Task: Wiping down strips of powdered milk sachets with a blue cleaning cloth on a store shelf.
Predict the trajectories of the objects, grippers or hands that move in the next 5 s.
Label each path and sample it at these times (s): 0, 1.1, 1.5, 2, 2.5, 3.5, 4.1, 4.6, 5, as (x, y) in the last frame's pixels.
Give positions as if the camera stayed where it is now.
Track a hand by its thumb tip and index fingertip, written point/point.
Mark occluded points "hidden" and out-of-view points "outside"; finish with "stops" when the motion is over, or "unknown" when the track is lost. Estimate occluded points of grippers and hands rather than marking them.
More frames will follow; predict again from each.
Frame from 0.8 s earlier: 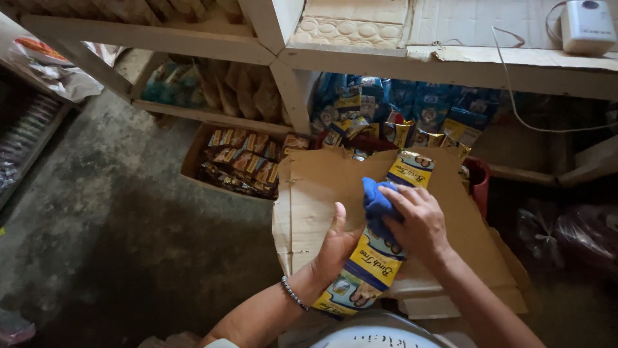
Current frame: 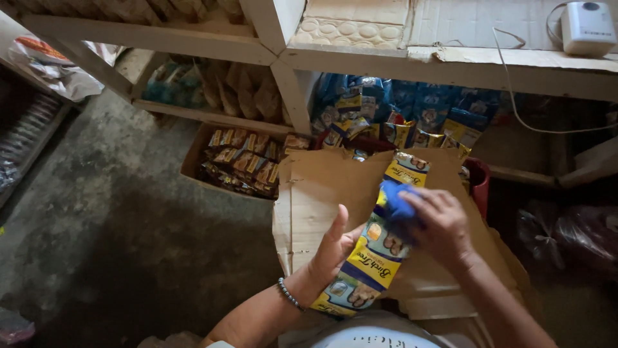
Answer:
blue cleaning cloth: (400, 209) (438, 285) (428, 296) (413, 304) (444, 254) (369, 220) (326, 294) (364, 219) (338, 273)
yellow and blue Birch Tree sachet strip: (382, 240) (393, 220) (385, 223) (388, 225) (384, 225) (382, 227) (384, 221) (382, 225) (383, 219)
left hand: (342, 207)/(390, 217) (348, 212)/(396, 220) (346, 203)/(395, 229) (367, 241)/(393, 248) (354, 222)/(397, 227) (340, 221)/(384, 243) (333, 215)/(392, 227) (343, 221)/(379, 236) (333, 218)/(380, 229)
right hand: (408, 222)/(403, 196) (454, 304)/(405, 238) (429, 299)/(388, 251) (410, 303)/(379, 264) (444, 258)/(431, 240) (375, 230)/(372, 206) (339, 305)/(320, 289) (373, 234)/(367, 210) (353, 285)/(340, 260)

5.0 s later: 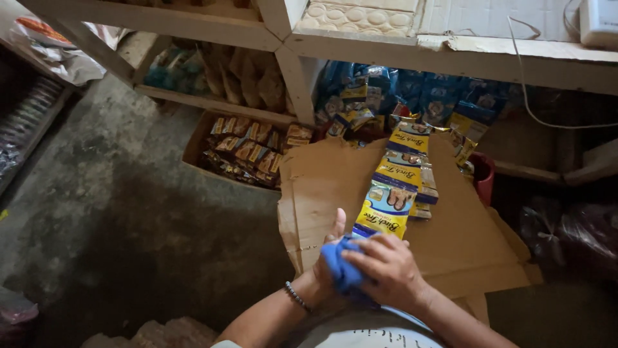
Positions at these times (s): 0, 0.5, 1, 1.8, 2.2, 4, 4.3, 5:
blue cleaning cloth: (342, 266) (358, 262) (360, 245) (371, 220) (332, 267) (414, 192) (480, 197) (499, 283)
yellow and blue Birch Tree sachet strip: (387, 211) (386, 207) (386, 209) (385, 212) (384, 206) (384, 213) (382, 212) (403, 227)
flat brown cardboard sheet: (392, 215) (392, 215) (392, 215) (392, 215) (392, 215) (392, 215) (392, 215) (394, 246)
left hand: (337, 210)/(384, 221) (348, 214)/(383, 222) (352, 215)/(380, 226) (354, 216)/(380, 226) (350, 211)/(386, 217) (360, 222)/(390, 227) (354, 219)/(388, 222) (368, 219)/(405, 226)
right hand: (357, 277)/(344, 252) (368, 278)/(356, 259) (371, 256)/(364, 234) (379, 233)/(374, 208) (346, 291)/(328, 269) (408, 198)/(418, 177) (494, 186)/(482, 182) (493, 272)/(498, 260)

